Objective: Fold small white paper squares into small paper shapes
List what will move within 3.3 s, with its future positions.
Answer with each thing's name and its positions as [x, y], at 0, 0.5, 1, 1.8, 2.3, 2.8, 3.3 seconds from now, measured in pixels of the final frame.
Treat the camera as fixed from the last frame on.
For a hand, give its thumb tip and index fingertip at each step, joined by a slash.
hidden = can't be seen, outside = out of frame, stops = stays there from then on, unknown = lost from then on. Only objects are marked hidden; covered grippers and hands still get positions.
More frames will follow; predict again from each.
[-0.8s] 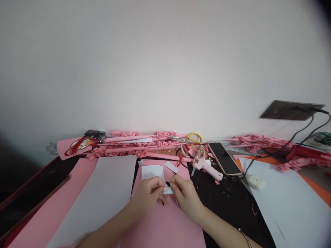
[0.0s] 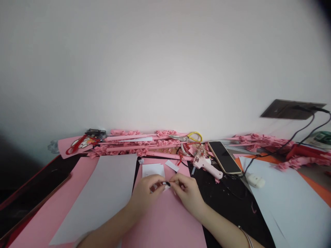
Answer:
small folded white paper: [167, 186] [168, 181] [168, 182] [166, 182] [165, 181] [169, 179] [172, 190]
left hand: [165, 185]/[167, 188] [166, 180]/[170, 183] [167, 181]/[172, 183] [167, 180]/[173, 180] [166, 179]/[172, 181] [166, 179]/[171, 186] [170, 187]/[171, 194]
right hand: [171, 182]/[170, 186] [176, 179]/[169, 168] [175, 179]/[169, 178] [173, 187]/[163, 172] [172, 189]/[162, 172] [176, 175]/[173, 168] [170, 179]/[174, 189]

